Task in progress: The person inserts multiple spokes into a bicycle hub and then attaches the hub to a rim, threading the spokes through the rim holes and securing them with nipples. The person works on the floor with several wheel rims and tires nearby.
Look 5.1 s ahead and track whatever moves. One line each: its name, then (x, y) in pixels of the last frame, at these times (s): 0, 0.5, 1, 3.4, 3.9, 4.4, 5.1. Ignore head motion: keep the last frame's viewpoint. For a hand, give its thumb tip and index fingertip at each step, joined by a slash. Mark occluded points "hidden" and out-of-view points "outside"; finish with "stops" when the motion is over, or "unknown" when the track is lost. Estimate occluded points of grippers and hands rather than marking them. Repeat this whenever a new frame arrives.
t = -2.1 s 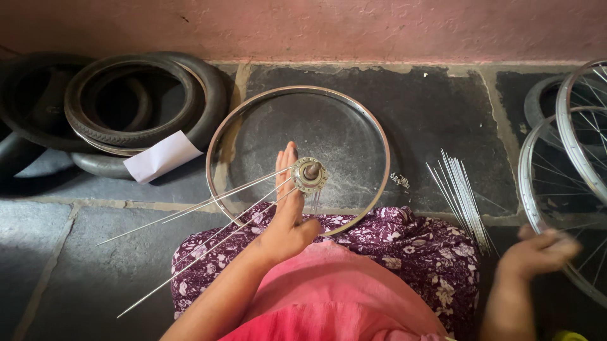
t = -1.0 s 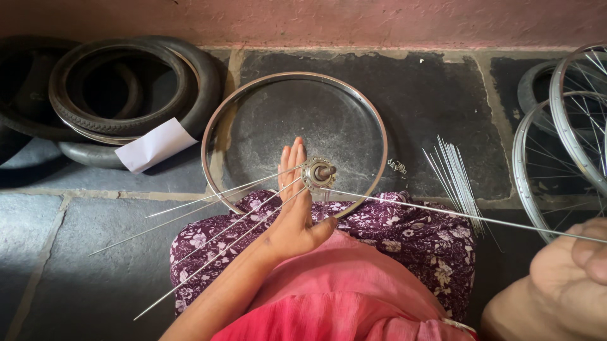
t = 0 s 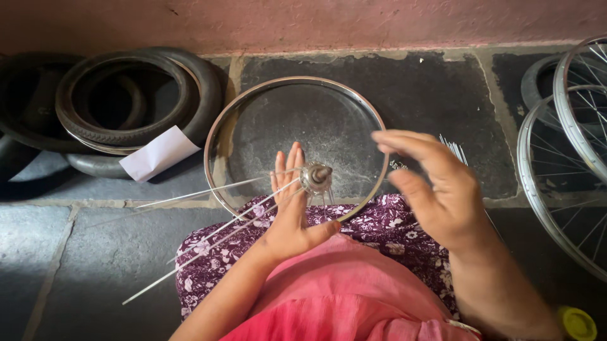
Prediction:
silver bicycle wheel rim: (296, 153) (296, 153) (296, 153) (318, 107) (329, 88) (317, 122) (341, 112)
metal bicycle hub with spokes: (316, 177) (322, 186) (330, 198) (551, 247) (514, 248) (523, 240) (517, 235)
thin metal spoke: (356, 175) (347, 184) (390, 192) hidden hidden hidden hidden
left hand: (337, 226)/(308, 157) (339, 241)/(325, 161) (339, 246)/(328, 170) (288, 132)/(275, 119) (297, 134)/(280, 122) (319, 145)/(292, 111) (345, 178)/(328, 144)
right hand: (391, 175)/(385, 143) (354, 197)/(354, 185) (369, 198)/(369, 191) (587, 248)/(572, 260) (577, 248)/(557, 259) (570, 235)/(561, 247) (589, 240)/(572, 241)

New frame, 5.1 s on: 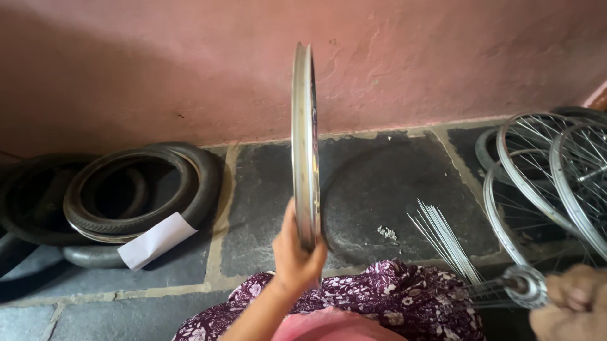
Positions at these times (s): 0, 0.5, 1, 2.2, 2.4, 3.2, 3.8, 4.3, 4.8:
silver bicycle wheel rim: (306, 166) (313, 180) (314, 191) (303, 175) (302, 173) (295, 156) (290, 113) (294, 125) (301, 149)
metal bicycle hub with spokes: (524, 286) (506, 263) (477, 238) (401, 205) (402, 206) (371, 203) (315, 169) (315, 189) (311, 198)
left hand: (315, 234)/(291, 196) (326, 171)/(299, 123) (332, 241)/(304, 191) (315, 231)/(278, 184) (315, 231)/(278, 182) (312, 135)/(293, 100) (298, 58)/(300, 60) (298, 75)/(299, 75) (302, 107)/(302, 111)
right hand: (605, 283)/(586, 286) (576, 261)/(563, 268) (428, 199)/(424, 190) (361, 179)/(356, 170) (361, 179)/(355, 170) (320, 177)/(312, 164) (353, 250)/(364, 207) (463, 180)/(483, 153) (415, 234)/(414, 225)

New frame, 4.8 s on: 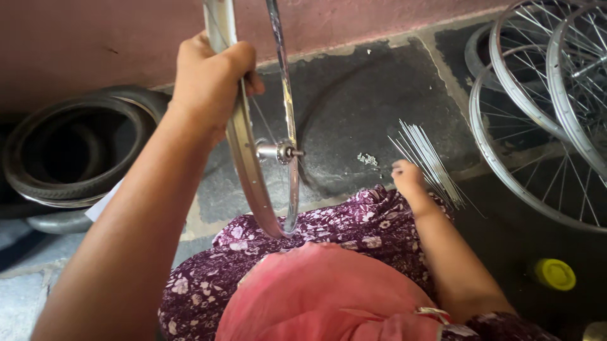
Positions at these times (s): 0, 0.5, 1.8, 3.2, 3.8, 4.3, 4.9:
silver bicycle wheel rim: (258, 102) (263, 84) (260, 108) (272, 113) (271, 113) (271, 113) (274, 107)
metal bicycle hub with spokes: (275, 152) (287, 136) (289, 169) (300, 172) (303, 177) (307, 185) (314, 204)
small metal spoke nipple: hidden hidden (308, 99) (240, 98) (240, 103) (242, 113) (212, 74)
left hand: (250, 56)/(251, 59) (253, 41)/(257, 47) (277, 112)/(276, 118) (291, 122)/(290, 124) (291, 128)/(289, 134) (298, 129)/(297, 136) (301, 134)/(301, 138)
right hand: (389, 163)/(387, 155) (377, 177)/(384, 164) (324, 106)/(316, 98) (242, 90)/(218, 62) (249, 106)/(236, 98) (237, 119)/(241, 105) (256, 126)/(256, 110)

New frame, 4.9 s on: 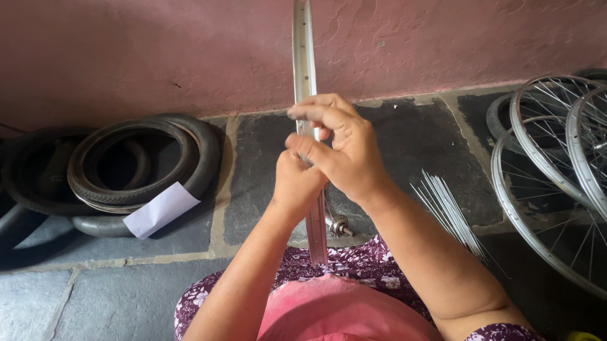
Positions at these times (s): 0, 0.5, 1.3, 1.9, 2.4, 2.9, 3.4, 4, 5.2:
silver bicycle wheel rim: (309, 131) (291, 156) (277, 153) (281, 149) (286, 125) (298, 121) (314, 146) (306, 146) (309, 145)
metal bicycle hub with spokes: (336, 224) (305, 204) (293, 206) (293, 197) (303, 183) (319, 148) (331, 159) stops
small metal spoke nipple: (265, 94) (249, 70) (231, 74) (235, 70) (262, 59) (289, 47) (317, 35) (305, 42) (305, 49)
left hand: (331, 157)/(330, 162) (288, 125)/(289, 126) (262, 110)/(263, 119) (269, 108)/(269, 114) (279, 66)/(267, 58) (319, 191)/(302, 157) (326, 201)/(317, 158) (319, 216)/(308, 175) (326, 222)/(310, 178)
right hand: (297, 141)/(299, 127) (315, 148)/(320, 124) (325, 198)/(323, 196) (302, 200)/(308, 199) (315, 180)/(319, 177) (329, 164)/(325, 161) (337, 169)/(333, 168) (339, 159)/(337, 157) (339, 159)/(338, 157)

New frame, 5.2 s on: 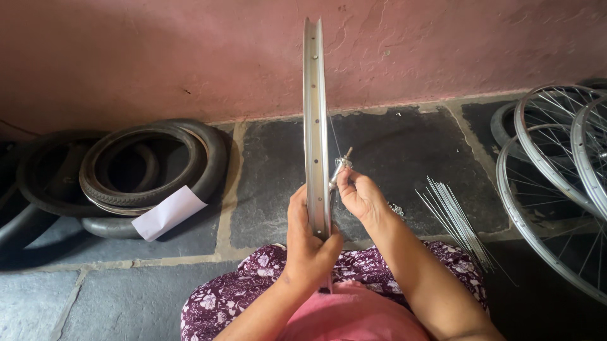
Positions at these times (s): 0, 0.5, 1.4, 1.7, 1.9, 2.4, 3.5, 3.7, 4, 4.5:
silver bicycle wheel rim: (317, 152) (319, 152) (319, 151) (313, 152) (310, 152) (303, 139) (312, 147) (327, 158) (336, 160) (333, 162)
metal bicycle hub with spokes: (340, 170) (341, 172) (347, 170) (342, 174) (329, 181) (317, 160) (297, 190) (306, 193) (319, 199) (318, 199)
small metal spoke nipple: (315, 57) (319, 57) (319, 56) (311, 54) hidden hidden hidden (326, 64) (338, 66) (333, 67)
small metal spoke nipple: hidden hidden hidden hidden hidden hidden (340, 197) (335, 204) (332, 211) (331, 209)
left hand: (332, 229)/(316, 184) (332, 231)/(315, 187) (332, 227)/(325, 186) (331, 225)/(323, 189) (318, 221)/(316, 184) (298, 186)/(291, 159) (325, 225)/(317, 193) (338, 234)/(333, 207) (343, 236)/(337, 207) (342, 235)/(338, 205)
right hand: (346, 167)/(344, 165) (347, 170)/(346, 169) (353, 170)/(351, 168) (343, 179)/(339, 178) (340, 196)/(335, 195) (409, 214)/(409, 210) (348, 201)/(349, 193) (338, 205)/(341, 196) (336, 211)/(337, 203) (334, 211)/(338, 205)

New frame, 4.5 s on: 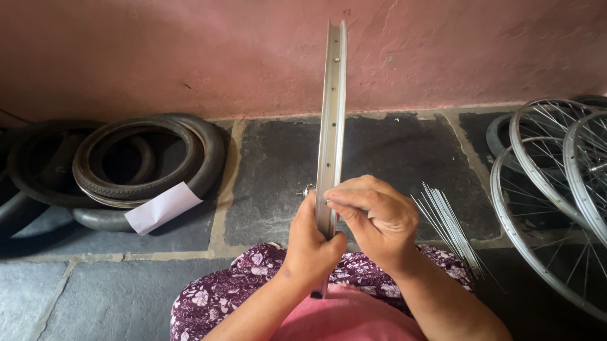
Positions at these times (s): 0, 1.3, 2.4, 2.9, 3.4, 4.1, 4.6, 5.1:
silver bicycle wheel rim: (331, 156) (321, 153) (307, 155) (305, 162) (307, 155) (332, 128) (318, 156) (315, 163)
metal bicycle hub with spokes: (314, 192) hidden (319, 189) (314, 189) (319, 183) (340, 151) (329, 167) (320, 160)
small metal spoke nipple: (337, 60) (324, 61) hidden hidden hidden hidden hidden hidden
small metal spoke nipple: (327, 200) (318, 203) (290, 196) (287, 197) (287, 179) (339, 93) (322, 56) (317, 58)
left hand: (336, 229)/(334, 199) (342, 226)/(329, 202) (317, 224)/(311, 191) (315, 226)/(307, 195) (321, 207)/(310, 173) (327, 209)/(326, 183) (338, 207)/(319, 184) (351, 215)/(322, 197)
right hand: (331, 203)/(335, 196) (317, 219)/(344, 178) (338, 192)/(365, 159) (320, 199)/(331, 207) (326, 198)/(331, 202) (337, 199)/(332, 200) (340, 188)/(337, 192) (327, 172)/(321, 178)

